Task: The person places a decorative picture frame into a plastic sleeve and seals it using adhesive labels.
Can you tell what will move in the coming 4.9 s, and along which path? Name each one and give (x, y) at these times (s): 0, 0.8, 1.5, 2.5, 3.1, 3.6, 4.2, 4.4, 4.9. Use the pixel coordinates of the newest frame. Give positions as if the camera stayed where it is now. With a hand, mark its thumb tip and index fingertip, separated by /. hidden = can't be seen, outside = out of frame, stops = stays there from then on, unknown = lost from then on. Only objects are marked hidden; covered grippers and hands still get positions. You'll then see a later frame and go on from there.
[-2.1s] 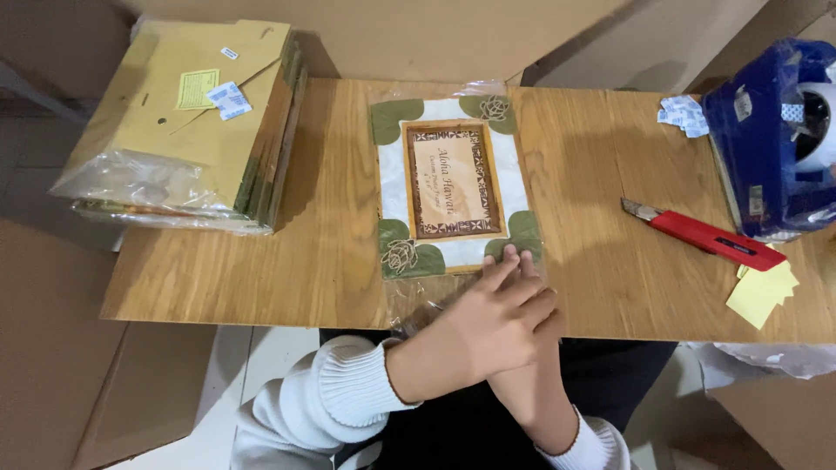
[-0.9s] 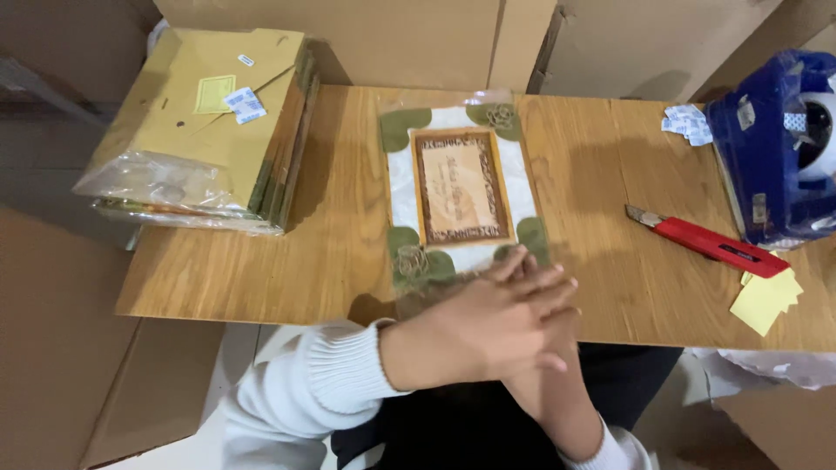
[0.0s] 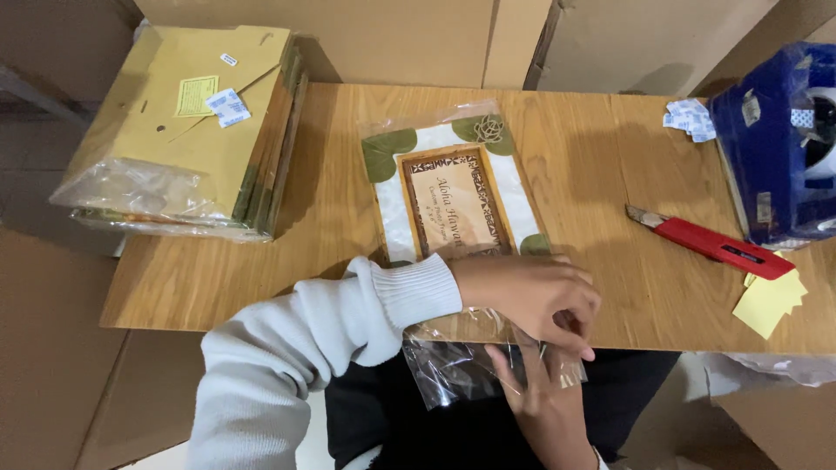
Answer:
decorative picture frame: (453, 209) (448, 199) (446, 195) (453, 197) (455, 201) (447, 203) (456, 222) (474, 257) (483, 295)
clear plastic sleeve: (466, 251) (462, 239) (458, 237) (466, 243) (460, 247) (455, 251) (466, 274) (488, 310) (502, 339)
left hand: (586, 363)/(570, 346) (604, 395)/(572, 374) (596, 362)/(564, 333) (469, 172)/(475, 128) (478, 173)/(475, 114) (448, 171)/(464, 161) (405, 421)/(405, 308) (406, 437)/(430, 351) (458, 401)/(477, 373)
right hand: (507, 354)/(490, 341) (505, 366)/(530, 312) (517, 362)/(514, 373) (535, 455)/(543, 393) (521, 394)/(500, 364) (581, 355)/(575, 335) (572, 344)/(541, 295) (685, 389)/(633, 351) (594, 364)/(578, 344)

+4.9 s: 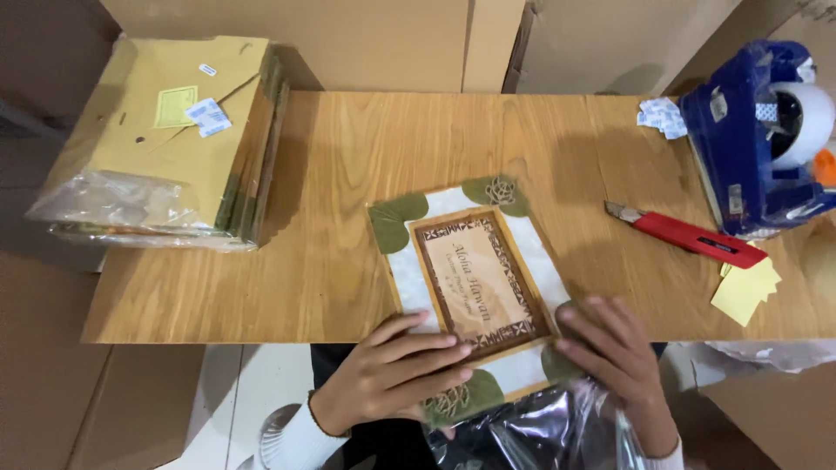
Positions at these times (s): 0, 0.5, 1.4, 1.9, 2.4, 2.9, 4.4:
decorative picture frame: (473, 290) (591, 151) (421, 225) (406, 210) (401, 213) (418, 213) (422, 195)
clear plastic sleeve: (494, 333) (619, 158) (463, 243) (446, 237) (425, 256) (438, 258) (454, 234)
left hand: (452, 395)/(470, 366) (372, 314)/(352, 275) (360, 280)/(348, 242) (444, 306)/(434, 250) (390, 332)/(372, 252) (409, 327)/(380, 249) (431, 320)/(398, 237)
right hand: (584, 354)/(568, 335) (681, 259)/(667, 302) (547, 413)/(498, 398) (618, 309)/(579, 256) (526, 290)/(511, 238) (506, 300)/(501, 261) (727, 211)/(729, 192)

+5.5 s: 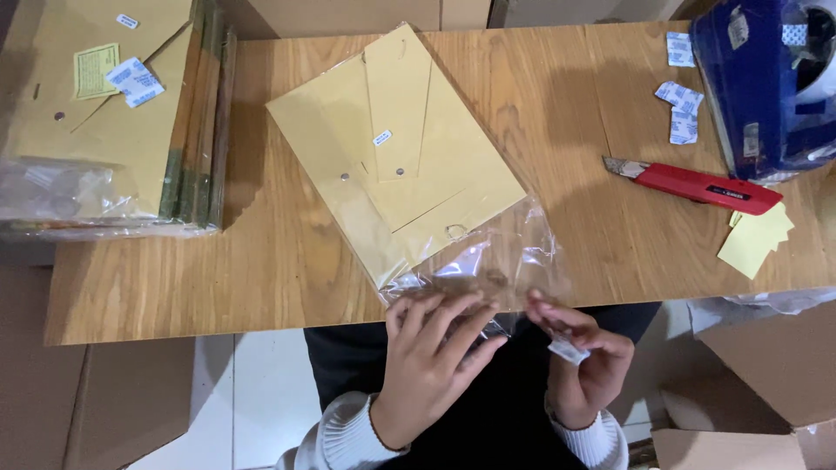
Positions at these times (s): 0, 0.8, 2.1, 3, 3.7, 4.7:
blue and white silica gel packet: (568, 350) (499, 319) (466, 220) (470, 200) (459, 160) (447, 145)
left hand: (507, 337)/(492, 308) (484, 326)/(484, 322) (525, 332)/(521, 327) (420, 248)/(414, 214) (421, 247)/(412, 211) (431, 258)/(413, 206)
right hand: (566, 344)/(583, 346) (518, 332)/(515, 316) (471, 267)/(465, 229) (486, 265)/(467, 208) (475, 254)/(449, 193) (452, 243)/(434, 183)

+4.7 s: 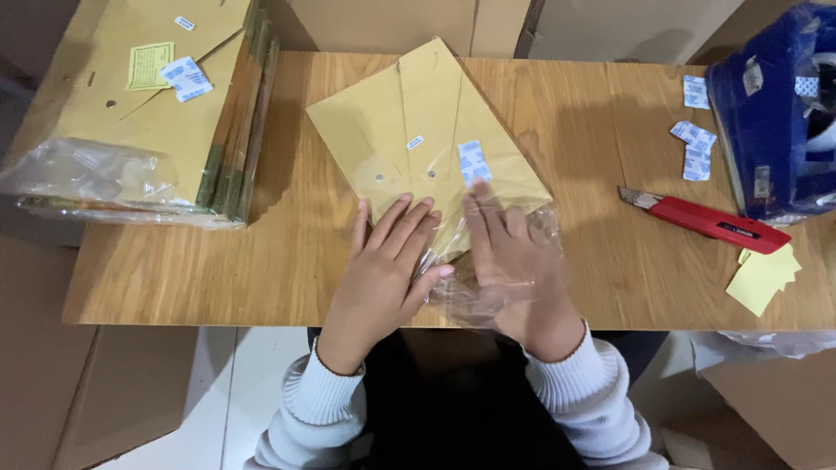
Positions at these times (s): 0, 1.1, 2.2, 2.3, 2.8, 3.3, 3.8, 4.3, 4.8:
clear plastic sleeve: (452, 192) (452, 192) (452, 192) (452, 192) (458, 198) stops
yellow paper label: hidden (763, 282) (737, 290) (710, 289) (650, 322) (517, 358) (497, 287) (493, 218) (485, 203)
yellow paper label: hidden hidden (753, 314) (738, 292) (729, 285) stops
left hand: (453, 269)/(439, 217) (456, 274)/(443, 217) (456, 274)/(443, 216) (460, 279)/(445, 216) (529, 339)/(546, 325) (502, 335)/(515, 326) (515, 355)/(538, 335) (543, 367)/(556, 348) (440, 237)/(436, 206)
right hand: (475, 256)/(462, 197) (732, 302)/(757, 266) (753, 306)/(777, 291) (729, 303)/(756, 291) (661, 326)/(691, 333) (545, 359)/(533, 358) (509, 326)/(506, 284) (495, 248)/(508, 205) (483, 251)/(504, 213)

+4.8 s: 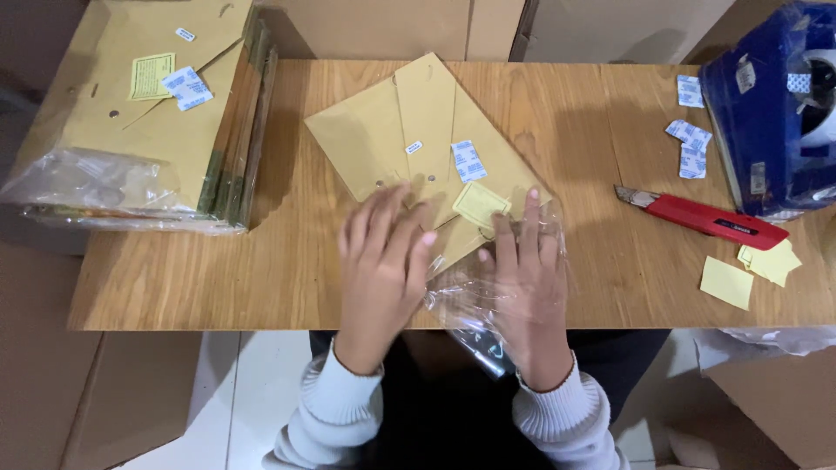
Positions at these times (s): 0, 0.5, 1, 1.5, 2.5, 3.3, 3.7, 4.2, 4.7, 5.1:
yellow paper label: (481, 205) (490, 186) (498, 168) (502, 177) (501, 184) (501, 173) stops
left hand: (435, 238)/(431, 209) (447, 245)/(434, 208) (448, 245)/(433, 207) (447, 245)/(434, 206) (446, 245)/(433, 206) (446, 246)/(433, 207) (448, 249)/(434, 209) (441, 246)/(430, 213) (420, 318)/(421, 294) (437, 334)/(436, 319)
right hand: (480, 253)/(499, 215) (485, 250)/(490, 212) (495, 256)/(491, 195) (487, 250)/(494, 205) (486, 246)/(493, 193) (484, 247)/(492, 201) (487, 252)/(491, 204) (532, 336)/(520, 302) (614, 303)/(627, 255) (568, 307)/(601, 248)

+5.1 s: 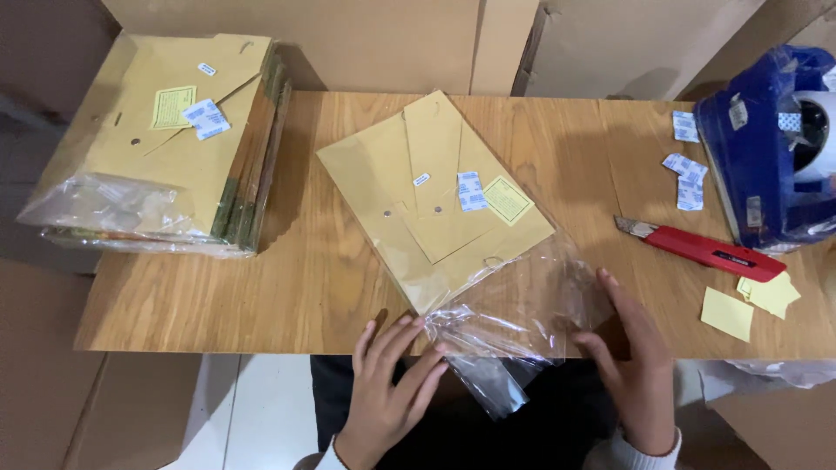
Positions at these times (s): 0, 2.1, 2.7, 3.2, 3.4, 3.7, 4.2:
decorative picture frame: (435, 198) (435, 198) (435, 198) (412, 238) (441, 219) (478, 31) (507, 19)
clear plastic sleeve: (468, 247) (468, 247) (468, 247) (437, 299) (445, 248) outside outside
blue and white silica gel packet: (472, 191) (472, 191) (472, 191) (457, 223) hidden hidden hidden
yellow paper label: (507, 200) (507, 200) (507, 200) (497, 243) hidden hidden hidden
right hand: (574, 336)/(607, 278) (523, 291)/(504, 257) (530, 298)/(503, 269) (542, 307)/(514, 274) (605, 229)/(586, 186) outside outside

